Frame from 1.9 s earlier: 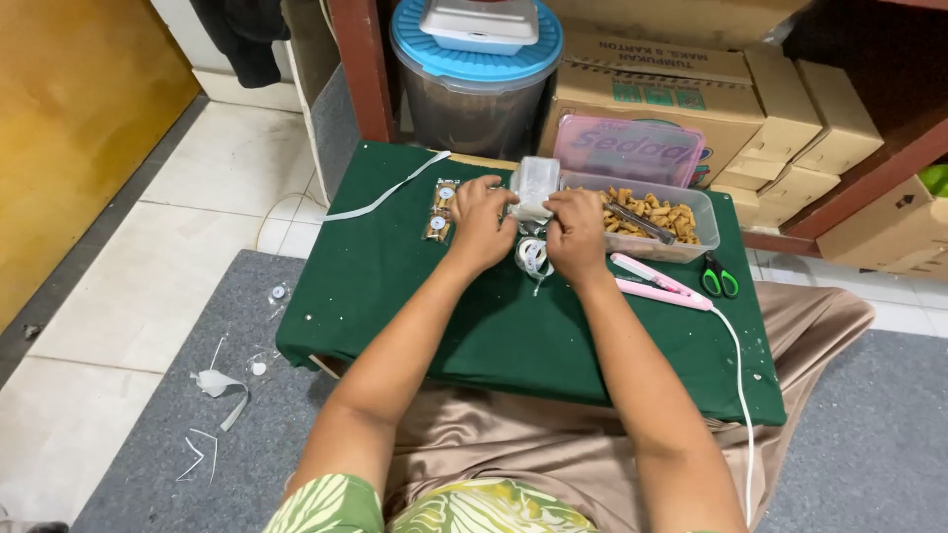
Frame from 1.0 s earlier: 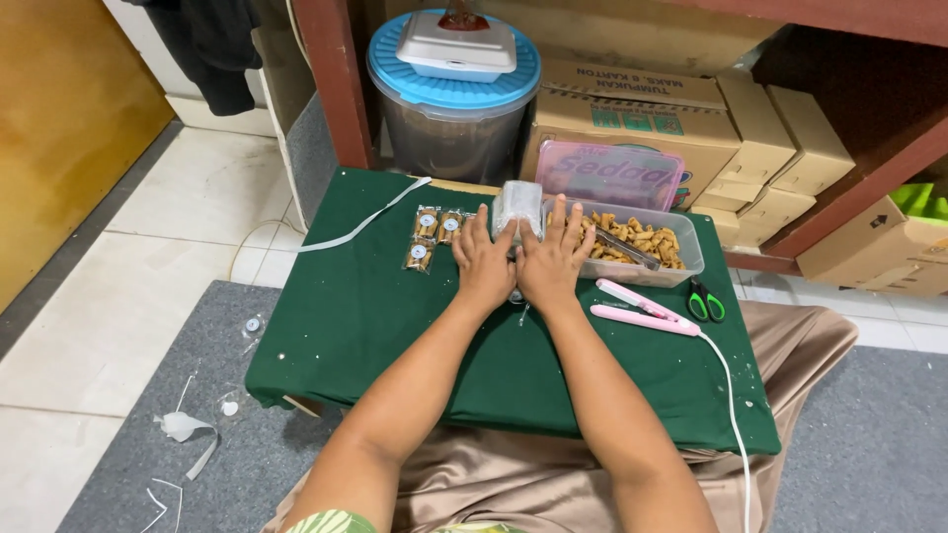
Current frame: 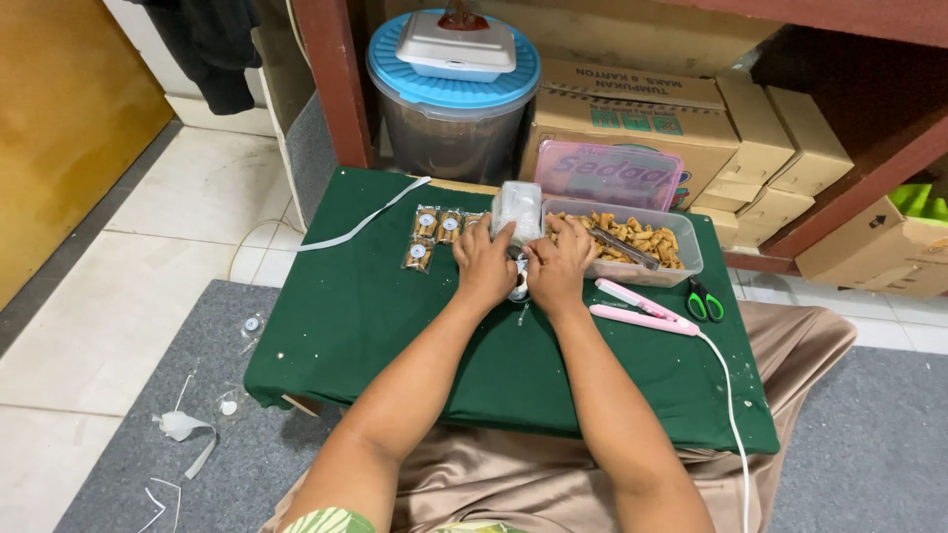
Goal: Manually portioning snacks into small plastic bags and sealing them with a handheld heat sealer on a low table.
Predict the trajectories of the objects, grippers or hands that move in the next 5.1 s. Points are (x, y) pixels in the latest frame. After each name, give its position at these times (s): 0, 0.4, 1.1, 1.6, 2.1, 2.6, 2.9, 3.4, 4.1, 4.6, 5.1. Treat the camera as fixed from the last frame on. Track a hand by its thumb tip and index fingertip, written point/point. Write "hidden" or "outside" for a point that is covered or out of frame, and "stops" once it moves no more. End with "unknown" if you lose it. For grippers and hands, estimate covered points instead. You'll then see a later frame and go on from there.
metal tongs: (625, 247) (625, 247) (625, 247) (625, 247) (627, 241) (629, 225) (624, 227) (620, 231) stops
small clear plastic bag: hidden (577, 245) (556, 257) (529, 243) stops
left hand: (507, 262)/(512, 226) (508, 260)/(514, 228) (555, 251)/(548, 243) (544, 238)/(538, 234) (537, 239)/(529, 226) (534, 237)/(523, 229) (536, 237)/(523, 230) (539, 239)/(526, 232) (532, 236)/(521, 231) stops
right hand: (521, 246)/(531, 248) (579, 240)/(575, 244) (565, 245)/(569, 249) (649, 217)/(660, 209) (624, 260)/(633, 241) (634, 232)/(645, 225) (622, 234)/(637, 228) (617, 234)/(633, 231) (620, 231)/(633, 230) (620, 236)/(632, 231) (612, 241)/(626, 228)

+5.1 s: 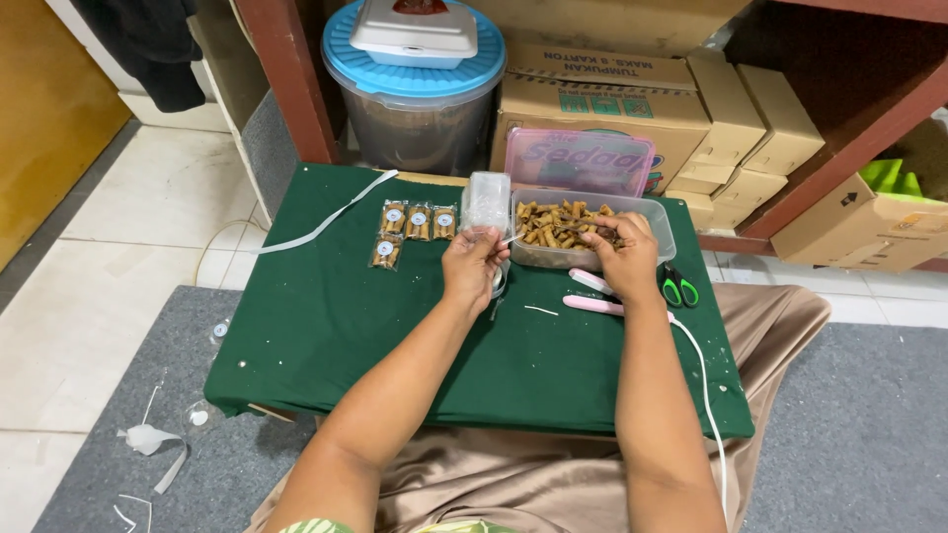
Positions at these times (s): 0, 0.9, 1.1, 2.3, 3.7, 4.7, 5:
metal tongs: (590, 231) (601, 223) (597, 227) (584, 234) (562, 252) (566, 244) (569, 242)
small clear plastic bag: (490, 240) (490, 242) (489, 242) (493, 241) (516, 256) (513, 252) (509, 250)
left hand: (493, 230)/(485, 229) (498, 233)/(493, 234) (502, 235)/(496, 235) (503, 238)/(496, 234) (525, 250)/(519, 245) (514, 245)/(514, 241) (507, 242)/(507, 237)
right hand: (580, 235)/(594, 221) (623, 215)/(627, 214) (619, 220)/(622, 217) (608, 228)/(612, 223) (570, 249)/(574, 241) (575, 247)/(580, 235) (583, 243)/(586, 234)

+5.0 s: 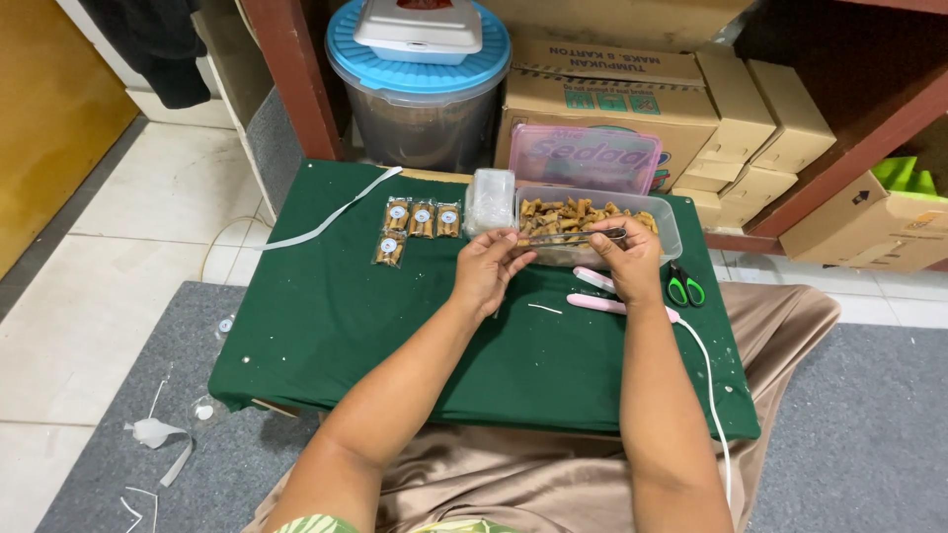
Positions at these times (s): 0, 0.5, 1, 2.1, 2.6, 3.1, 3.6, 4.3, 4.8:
metal tongs: (575, 237) (578, 241) (599, 221) (619, 218) (648, 222) (651, 228) (631, 225) (644, 219) (618, 220)
left hand: (512, 236)/(512, 232) (515, 235)/(513, 231) (492, 232)/(493, 229) stops
right hand: (589, 238)/(592, 229) (590, 240)/(596, 236) (608, 222)/(616, 218) (630, 211)/(641, 217) (662, 207)/(668, 217) (669, 215)/(674, 227) (647, 212)/(654, 220) (654, 206)/(660, 212) (645, 208)/(649, 215)

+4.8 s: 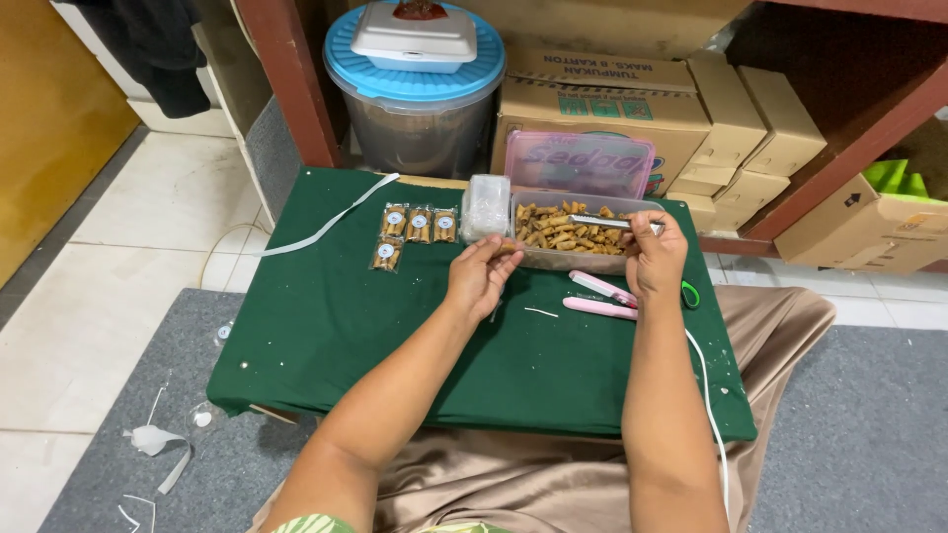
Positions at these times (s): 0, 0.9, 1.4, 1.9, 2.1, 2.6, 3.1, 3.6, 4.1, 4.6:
metal tongs: (612, 224) (600, 229) (583, 233) (573, 237) (572, 237) (578, 236) (600, 223) (594, 227) (609, 222) (601, 225)
left hand: (495, 237)/(493, 237) (500, 238)/(501, 237) (508, 242)/(510, 239) (513, 245)/(515, 240) (510, 241)/(512, 237) (511, 241)/(513, 237) (490, 234)/(489, 234) stops
right hand: (638, 211)/(642, 219) (621, 219)/(627, 220) (601, 223)/(605, 220) (587, 230)/(592, 225) (585, 231)/(590, 224) (595, 229)/(601, 223) (608, 219)/(623, 216) (604, 226)/(616, 220) (623, 217)/(640, 212) (611, 224)/(629, 217)

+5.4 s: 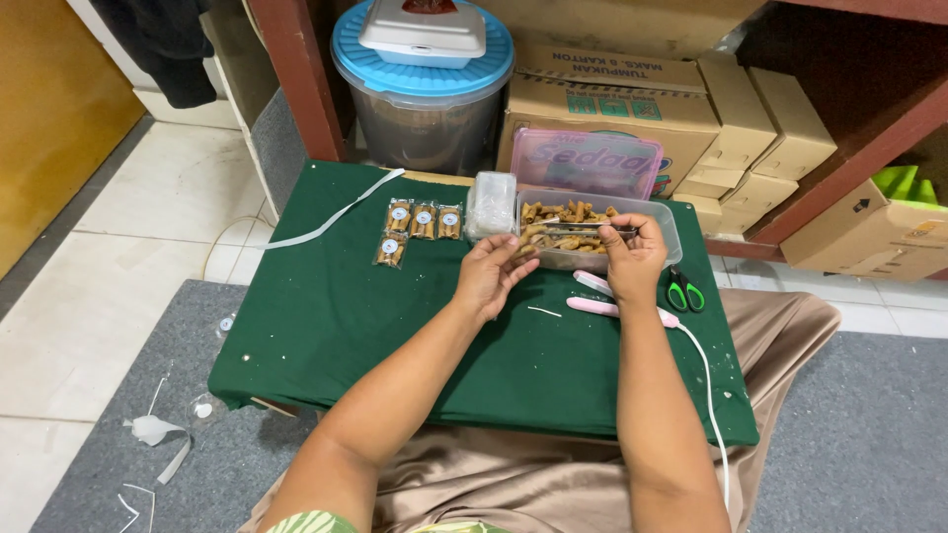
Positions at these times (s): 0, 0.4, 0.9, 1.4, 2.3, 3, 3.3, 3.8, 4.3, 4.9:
metal tongs: (588, 228) (582, 231) (581, 231) (587, 231) (576, 237) (611, 217) (594, 224) (591, 228) (593, 225) (607, 226)
left hand: (513, 239)/(509, 237) (518, 243)/(513, 241) (523, 242)/(519, 239) (519, 241)/(517, 242) (517, 243)/(524, 239) (502, 237)/(506, 228) stops
right hand: (601, 227)/(616, 221) (596, 228)/(612, 220) (593, 229)/(608, 221) (600, 227)/(614, 216) (592, 229)/(604, 221) (629, 211)/(652, 203) (597, 224)/(614, 215) (585, 232)/(600, 218) (596, 227)/(611, 217) (605, 222)/(618, 213)

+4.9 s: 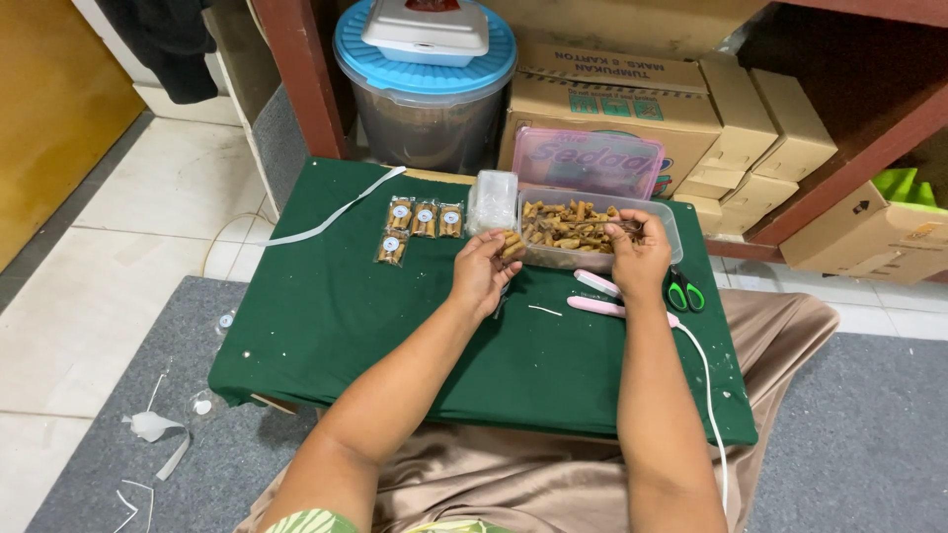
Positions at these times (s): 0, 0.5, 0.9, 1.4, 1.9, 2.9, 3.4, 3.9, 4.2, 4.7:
metal tongs: (607, 227) (596, 227) (593, 228) (627, 224) (627, 218) (610, 225) (595, 230) (615, 220) (609, 223) (609, 226)
right hand: (606, 223)/(619, 214) (594, 231)/(608, 215) (593, 229)/(607, 215) (630, 220)/(649, 210) (643, 215)/(657, 210) (606, 226)/(624, 211) (594, 232)/(608, 214) (632, 216)/(649, 208) stops

